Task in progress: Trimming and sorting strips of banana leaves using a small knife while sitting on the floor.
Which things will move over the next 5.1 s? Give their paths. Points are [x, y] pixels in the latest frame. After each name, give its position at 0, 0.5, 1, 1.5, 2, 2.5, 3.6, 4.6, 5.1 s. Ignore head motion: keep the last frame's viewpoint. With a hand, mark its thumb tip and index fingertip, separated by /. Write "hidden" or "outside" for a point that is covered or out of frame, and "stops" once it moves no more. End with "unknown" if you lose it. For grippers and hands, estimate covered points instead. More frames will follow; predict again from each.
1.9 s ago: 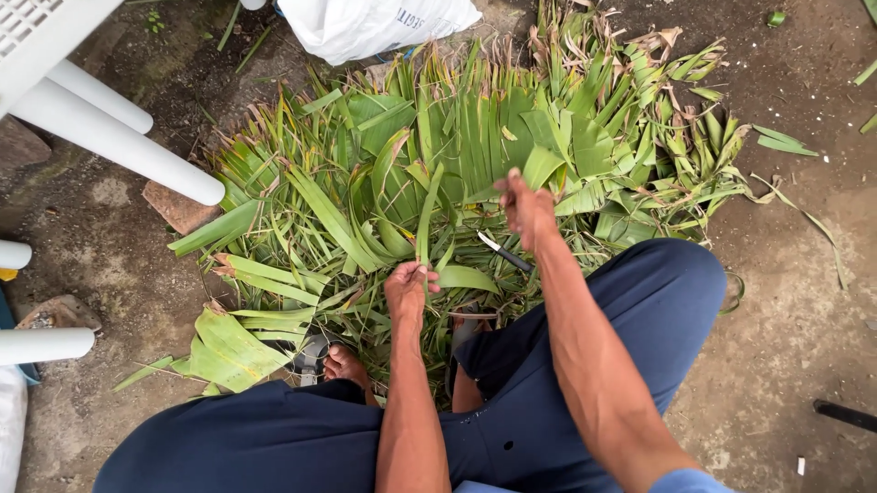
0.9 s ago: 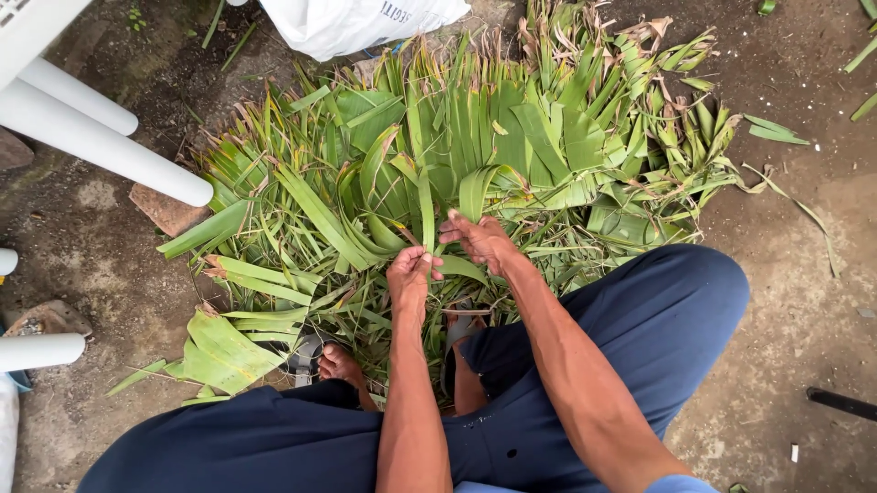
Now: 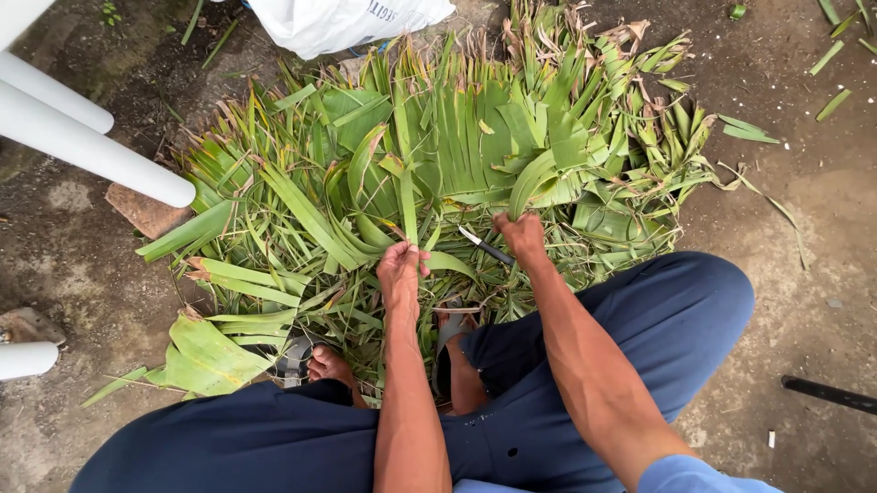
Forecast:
small black-handled knife: [485, 246] [475, 246] [473, 200] [428, 238] [415, 244] [418, 232] [504, 171] [437, 226] [421, 236]
bunch of trimmed banana leaf strips: [530, 182] [498, 193] [487, 179] [435, 197] [439, 200] [444, 193] [538, 152] [462, 189] [443, 196]
narrow banana leaf strip: [408, 208] [411, 210] [405, 207] [396, 213] [402, 229] [407, 234] [424, 224] [419, 239] [416, 282]
left hand: [413, 246]/[414, 243] [406, 242]/[411, 239] [400, 234]/[405, 231] [392, 233]/[395, 230] [401, 244]/[400, 248] [409, 230]/[412, 236] [396, 233]/[404, 228] [418, 236]/[425, 228] [416, 233]/[419, 237]
right hand: [495, 219]/[498, 235] [484, 261]/[494, 255] [472, 224]/[497, 204] [451, 241]/[472, 258] [434, 247]/[441, 261] [430, 247]/[427, 234] [504, 183]/[508, 186] [450, 223]/[430, 210] [443, 239]/[421, 228]

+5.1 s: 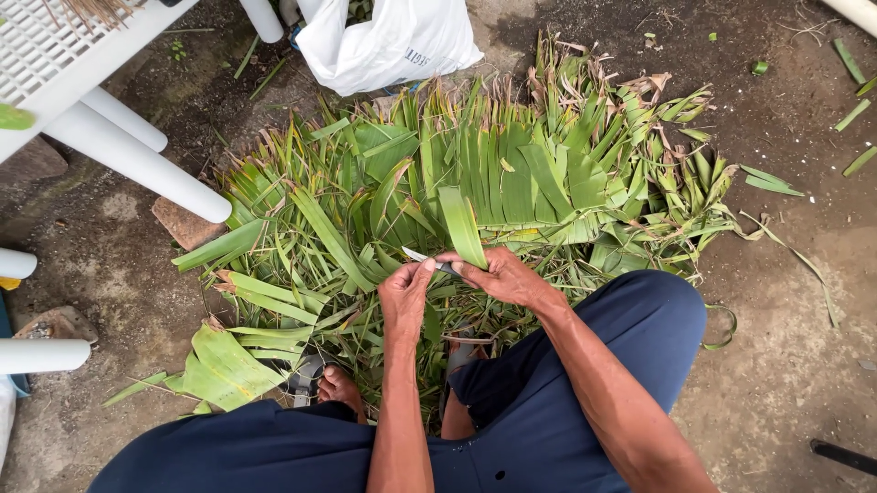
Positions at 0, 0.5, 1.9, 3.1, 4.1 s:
small black-handled knife: [438, 264] [443, 263] [528, 193] hidden [532, 263]
bunch of trimmed banana leaf strips: [462, 227] [473, 229] [579, 172] [515, 211] [496, 202]
narrow banana leaf strip: [430, 308] hidden [435, 245] [422, 244] [443, 216]
left hand: [434, 261]/[436, 265] [432, 264]/[435, 264] [398, 261]/[395, 253] [351, 258]/[366, 258] [397, 264]/[415, 256]
right hand: [459, 268]/[439, 257] [460, 261]/[440, 247] [542, 201]/[533, 184] [520, 247]/[539, 266] [452, 218]/[453, 212]

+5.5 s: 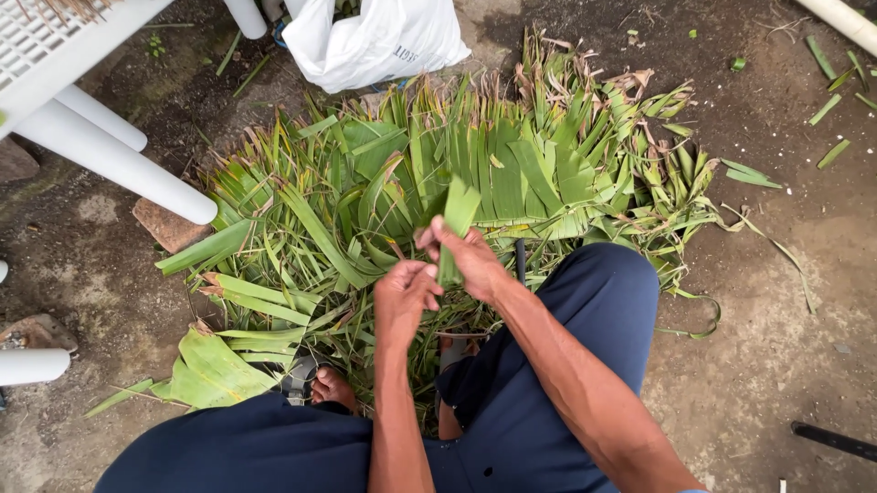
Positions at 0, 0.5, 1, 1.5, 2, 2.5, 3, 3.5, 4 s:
bunch of trimmed banana leaf strips: [459, 215] [506, 189] [499, 200] [472, 208] [440, 209] [477, 182] [480, 61] [383, 132] [384, 150]
banana leaf piece split into curled strips: [374, 256] [374, 257] [385, 258] [377, 202] [386, 218] [279, 221] [274, 146] [305, 158] [328, 185]
left hand: [430, 270]/[433, 271] [364, 274]/[371, 301] [417, 272]/[410, 273] [386, 244]/[369, 226] [377, 250]/[381, 229] [256, 240]/[273, 220] [276, 178]/[284, 157] [308, 195]/[307, 184] [340, 222]/[330, 207]
right hand: [431, 217]/[420, 237] [485, 188]/[469, 207] [473, 202]/[461, 219] [439, 226]/[437, 236] [419, 261]/[418, 260] [442, 178]/[432, 198] [433, 77]/[419, 113] [350, 166]/[361, 170] [354, 189]/[376, 193]

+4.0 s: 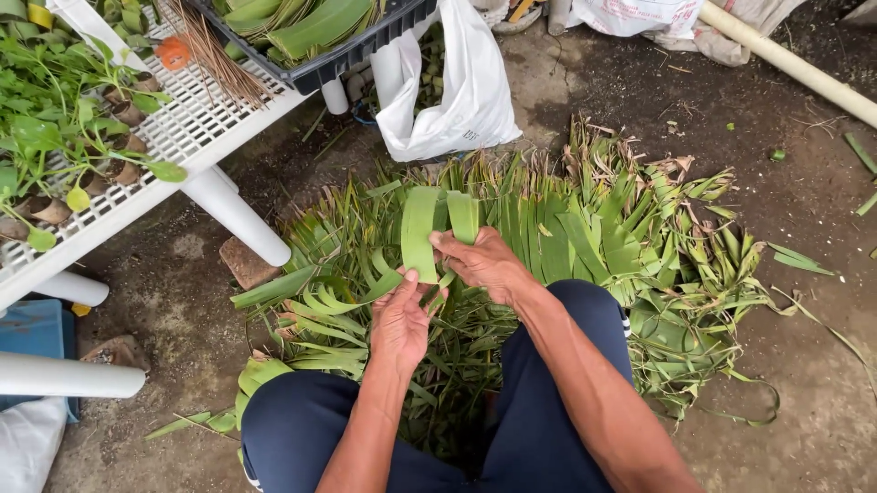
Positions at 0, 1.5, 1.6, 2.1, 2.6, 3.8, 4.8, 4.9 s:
bunch of trimmed banana leaf strips: [463, 216] [460, 226] [458, 229] [541, 196] [465, 229] [479, 233] [475, 227] [481, 241]
banana leaf piece split into curled strips: [415, 242] [412, 243] [417, 238] [391, 261] [408, 251] [406, 275] [415, 260] [416, 264]
left hand: [418, 275]/[409, 262] [425, 269]/[414, 255] [421, 270]/[411, 257] [406, 278]/[402, 269] [405, 268]/[407, 270] [423, 265]/[440, 284] [428, 308]/[402, 294] [433, 303]/[410, 291]
right hand: [435, 247]/[451, 252] [432, 267]/[436, 267] [425, 265]/[432, 265] [520, 182]/[518, 182] [430, 254]/[440, 259] [447, 260]/[450, 260] [459, 268]/[445, 276] [444, 277]/[447, 281]

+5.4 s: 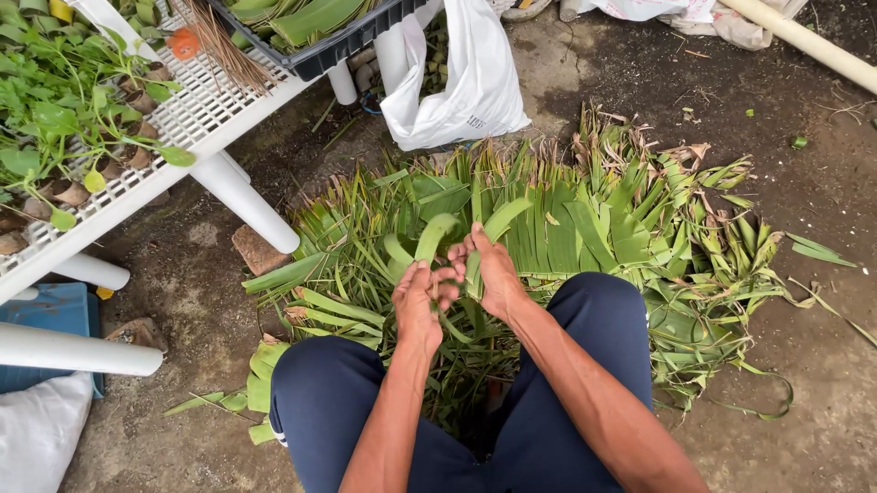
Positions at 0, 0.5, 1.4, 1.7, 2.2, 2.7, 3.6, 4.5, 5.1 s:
bunch of trimmed banana leaf strips: [499, 225] [494, 223] [487, 226] [485, 220] [486, 221] [478, 225] [493, 221] [491, 272] [489, 279]
banana leaf piece split into curled strips: [422, 242] [416, 241] [399, 242] [412, 248] [419, 251] [425, 257] [412, 256] [430, 302] [423, 308]
left hand: [422, 264]/[432, 259] [432, 266]/[427, 260] [408, 266]/[402, 267] [420, 279]/[415, 273] [422, 278]/[416, 287] [428, 282]/[422, 272] [407, 273]/[408, 277] [434, 326]/[434, 317] [427, 337]/[423, 327]
right hand: [480, 228]/[470, 251] [468, 230]/[454, 247] [458, 258]/[459, 260] [448, 255]/[448, 246] [445, 256]/[455, 262] [450, 268]/[452, 264] [462, 251]/[461, 246] [471, 306]/[471, 306] [464, 307]/[464, 315]

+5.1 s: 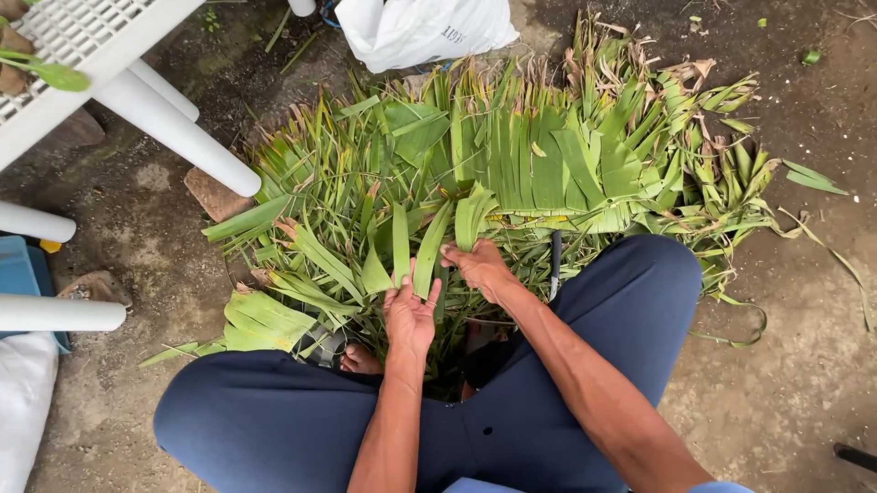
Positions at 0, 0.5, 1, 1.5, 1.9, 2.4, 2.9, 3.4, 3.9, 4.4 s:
bunch of trimmed banana leaf strips: [471, 219] [476, 227] [474, 219] [457, 223] [457, 222] [456, 223] [455, 226] [497, 188] [504, 189] [444, 221]
right hand: [444, 250]/[444, 258] [436, 253]/[442, 257] [440, 246]/[444, 251] [429, 267]/[430, 265] [429, 267]/[430, 265] [426, 266]/[426, 263] [423, 264]/[426, 268] [470, 206]/[459, 203] [461, 216]/[455, 218] [412, 261]/[421, 261]

